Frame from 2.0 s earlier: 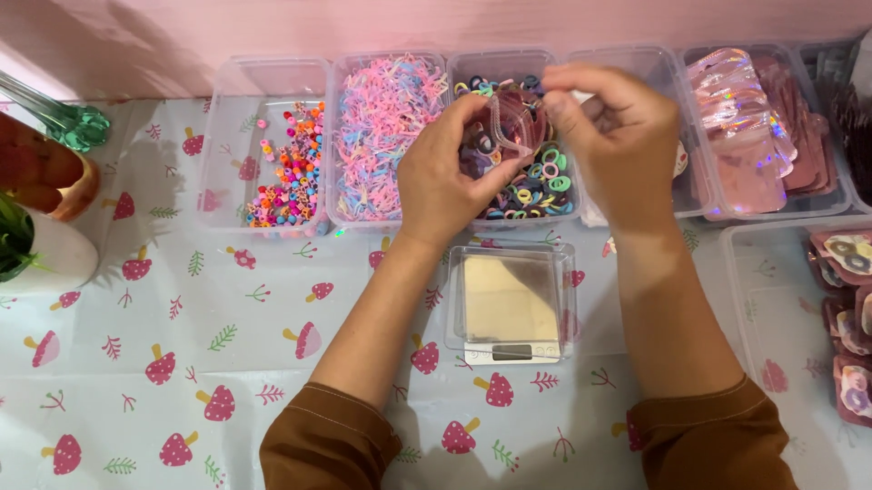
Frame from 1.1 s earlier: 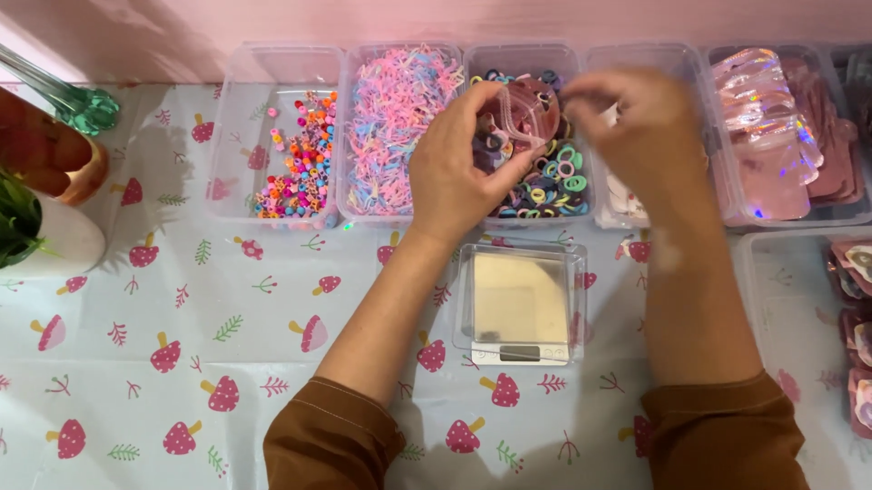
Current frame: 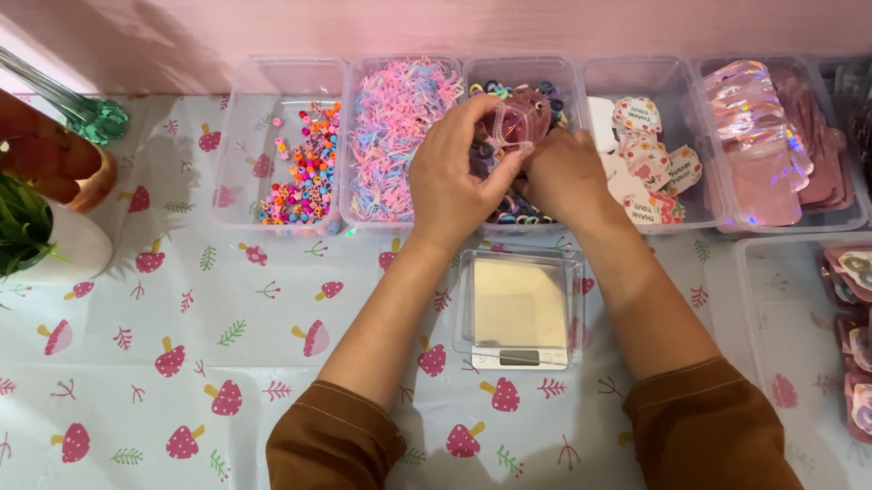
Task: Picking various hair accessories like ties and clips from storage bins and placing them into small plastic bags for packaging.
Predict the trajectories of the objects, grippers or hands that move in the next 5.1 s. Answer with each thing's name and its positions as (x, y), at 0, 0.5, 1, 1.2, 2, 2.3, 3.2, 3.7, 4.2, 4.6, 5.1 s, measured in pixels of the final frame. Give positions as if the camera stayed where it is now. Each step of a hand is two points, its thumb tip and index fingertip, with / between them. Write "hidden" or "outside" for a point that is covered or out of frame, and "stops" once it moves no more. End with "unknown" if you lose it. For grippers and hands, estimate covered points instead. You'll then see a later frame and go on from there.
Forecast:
pink holographic zip pouch: (515, 125) (516, 122) (515, 127) (509, 140) (531, 177) (550, 276) (538, 396) (549, 343) (557, 339) (565, 348) (569, 342)
small yellow hair tie: hidden hidden (563, 105) (518, 131) (545, 178) hidden hidden hidden hidden hidden hidden
left hand: (528, 147)/(496, 101) (530, 148)/(496, 97) (531, 153)/(497, 97) (535, 159)/(498, 102) (564, 187)/(515, 122) (568, 279)/(535, 228) (548, 366)/(544, 352) (572, 312)/(560, 290) (572, 320)/(571, 306) (579, 326)/(576, 316) (558, 314)/(557, 300)
right hand: (517, 174)/(528, 169) (515, 173)/(530, 159) (564, 117)/(571, 105) (529, 130)/(536, 112) (579, 182)/(563, 164) (548, 299)/(540, 286) (571, 368)/(570, 349) (584, 307)/(588, 275) (583, 306)/(587, 293) (588, 312)/(588, 301) (600, 327)/(604, 316)

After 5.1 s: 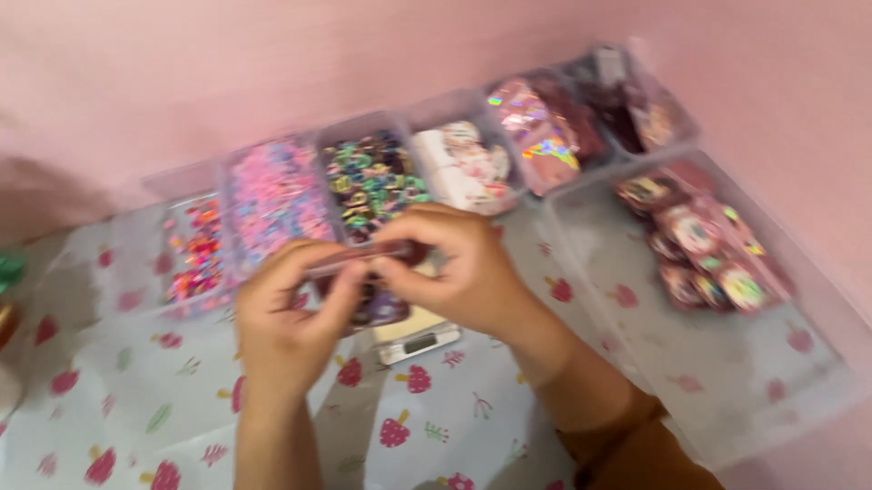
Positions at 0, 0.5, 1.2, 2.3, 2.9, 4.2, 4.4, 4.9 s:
pink holographic zip pouch: (368, 279) (533, 147) (703, 228) hidden hidden (690, 225) stops
pink holographic zip pouch: hidden hidden hidden hidden (637, 101) (516, 22) (375, 117) (346, 233)
left hand: (360, 265)/(356, 257) (221, 255)/(244, 231) (266, 232)/(286, 230) (290, 225)/(294, 224) (306, 245)/(310, 243) (322, 222)/(318, 210) (364, 210)/(344, 171) (353, 219)/(348, 214)
right hand: (376, 260)/(376, 252) (559, 136)/(560, 97) (736, 219)/(724, 224) (716, 215)/(676, 195) (632, 143)/(639, 128) (529, 25)/(537, 20) (409, 132)/(407, 115) (363, 207)/(343, 186)

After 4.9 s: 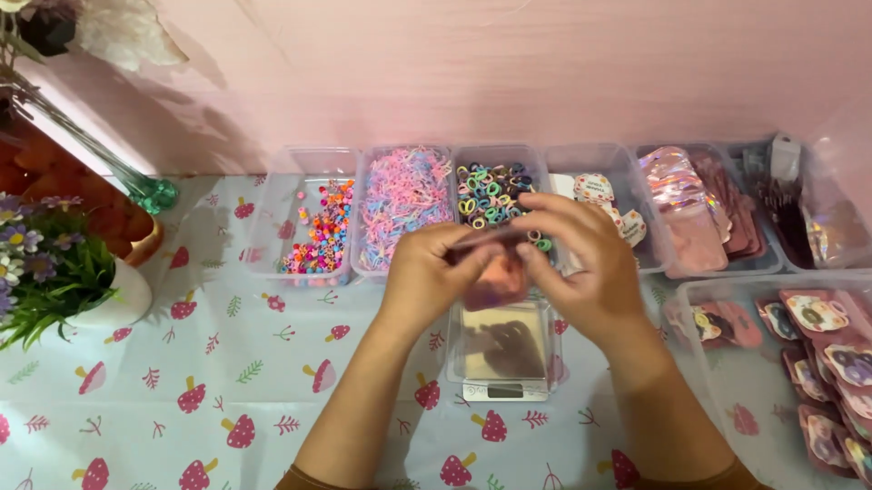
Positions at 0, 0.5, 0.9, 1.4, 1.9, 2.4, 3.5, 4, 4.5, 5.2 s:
pink holographic zip pouch: (493, 265) (490, 241) (503, 244) (507, 243) (513, 234) (513, 246) (489, 240) (493, 226) (523, 253) (513, 206)
left hand: (501, 253)/(497, 246) (508, 258)/(491, 196) (520, 276)/(501, 185) (518, 277)/(509, 189) (530, 250)/(508, 242) (510, 252)/(500, 264) (490, 248)/(483, 268) (523, 260)/(512, 246) (534, 272)/(531, 207) (524, 238)/(513, 171)
right hand: (521, 247)/(511, 222) (537, 246)/(539, 215) (533, 247)/(539, 232) (535, 243)/(529, 230) (537, 242)/(554, 217) (525, 260)/(536, 248) (535, 251)/(504, 248) (538, 244)/(517, 231) (520, 261)/(517, 239) (600, 175)/(592, 162)

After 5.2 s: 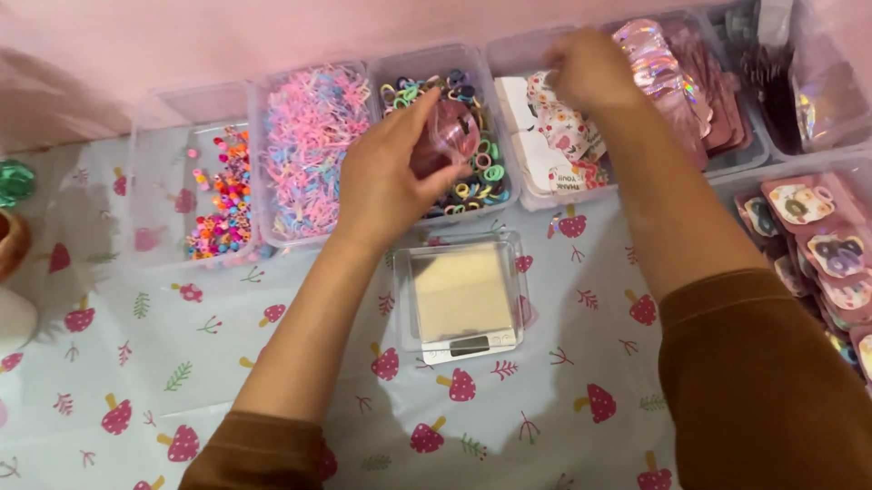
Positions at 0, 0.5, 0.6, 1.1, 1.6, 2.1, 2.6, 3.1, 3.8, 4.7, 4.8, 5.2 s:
pink holographic zip pouch: (447, 136) (447, 121) (447, 122) (457, 125) (458, 140) (457, 125) (460, 122) (371, 81) (396, 98) (412, 104) (418, 105) (419, 117)
floral thank-you card: hidden hidden hidden (488, 78) (473, 131) (445, 149) (443, 156) (370, 115) (384, 127) (394, 132) (399, 134) (403, 140)
small blue hair tie: hidden hidden hidden hidden hidden hidden hidden hidden hidden (473, 79) (457, 87) (427, 117)
left hand: (467, 174)/(438, 90) (475, 155)/(433, 79) (479, 157)/(435, 80) (482, 155)/(443, 80) (484, 166)/(456, 87) (475, 151)/(446, 82) (481, 150)/(448, 81) (419, 100)/(337, 34) (437, 121)/(366, 51) (448, 130)/(388, 56) (449, 133)/(395, 58) (453, 144)/(409, 67)
right hand: (555, 76)/(544, 60) (544, 92)/(556, 108) (559, 89)/(557, 100) (517, 85)/(499, 61) (484, 116)/(469, 90) (479, 136)/(443, 136) (475, 153)/(450, 154) (492, 108)/(478, 106) (447, 148)/(450, 140) (479, 92)/(474, 68) (460, 96)/(456, 69) (437, 117)/(423, 101)

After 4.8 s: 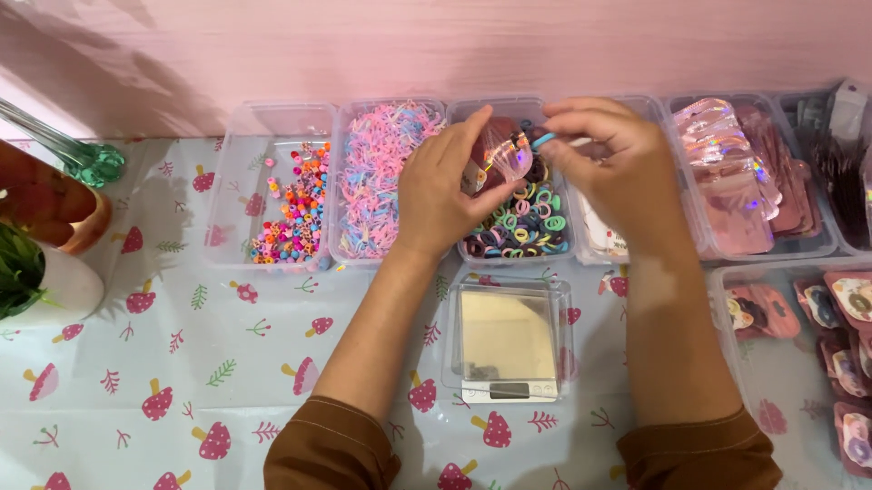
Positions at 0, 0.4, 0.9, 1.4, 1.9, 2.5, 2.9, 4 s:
pink holographic zip pouch: (500, 152) (499, 163) (485, 145) (501, 157) (504, 157) (506, 166) (509, 160) (511, 172)
small blue hair tie: (542, 142) (509, 164) (558, 142) (542, 168) (557, 169) hidden hidden hidden
left hand: (524, 181)/(489, 109) (525, 192)/(501, 118) (514, 165)/(465, 104) (523, 184)/(494, 113) (521, 184)/(491, 113) (521, 195)/(504, 127) (521, 186)/(497, 118) (533, 195)/(520, 134)
right hand: (543, 150)/(545, 125) (518, 166)/(508, 150) (568, 141)/(559, 141) (547, 167)/(542, 158) (566, 170)/(555, 152) (525, 163)/(524, 150) (576, 150)/(555, 141) (527, 178)/(505, 177)

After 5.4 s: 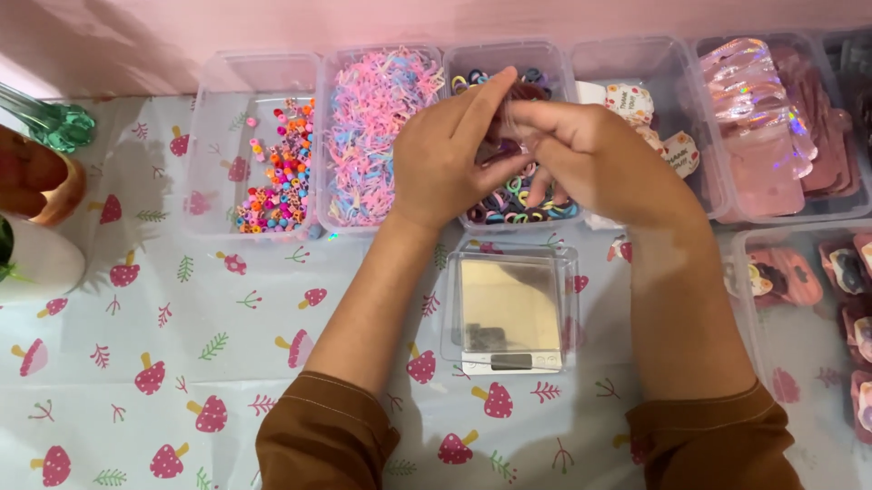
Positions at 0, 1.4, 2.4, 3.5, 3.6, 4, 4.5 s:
pink holographic zip pouch: (512, 122) (520, 118) (528, 133) (503, 106) (503, 108) (509, 109) (510, 110)
left hand: (537, 140)/(509, 76) (533, 148)/(514, 77) (546, 154)/(532, 87) (525, 124)/(489, 62) (527, 128)/(489, 63) (533, 131)/(495, 66) (533, 131)/(496, 68)
right hand: (535, 139)/(489, 113) (591, 91)/(588, 70) (520, 140)/(519, 134) (529, 156)/(525, 146) (529, 152)/(528, 144) (563, 95)/(562, 72) (564, 94)/(561, 83)

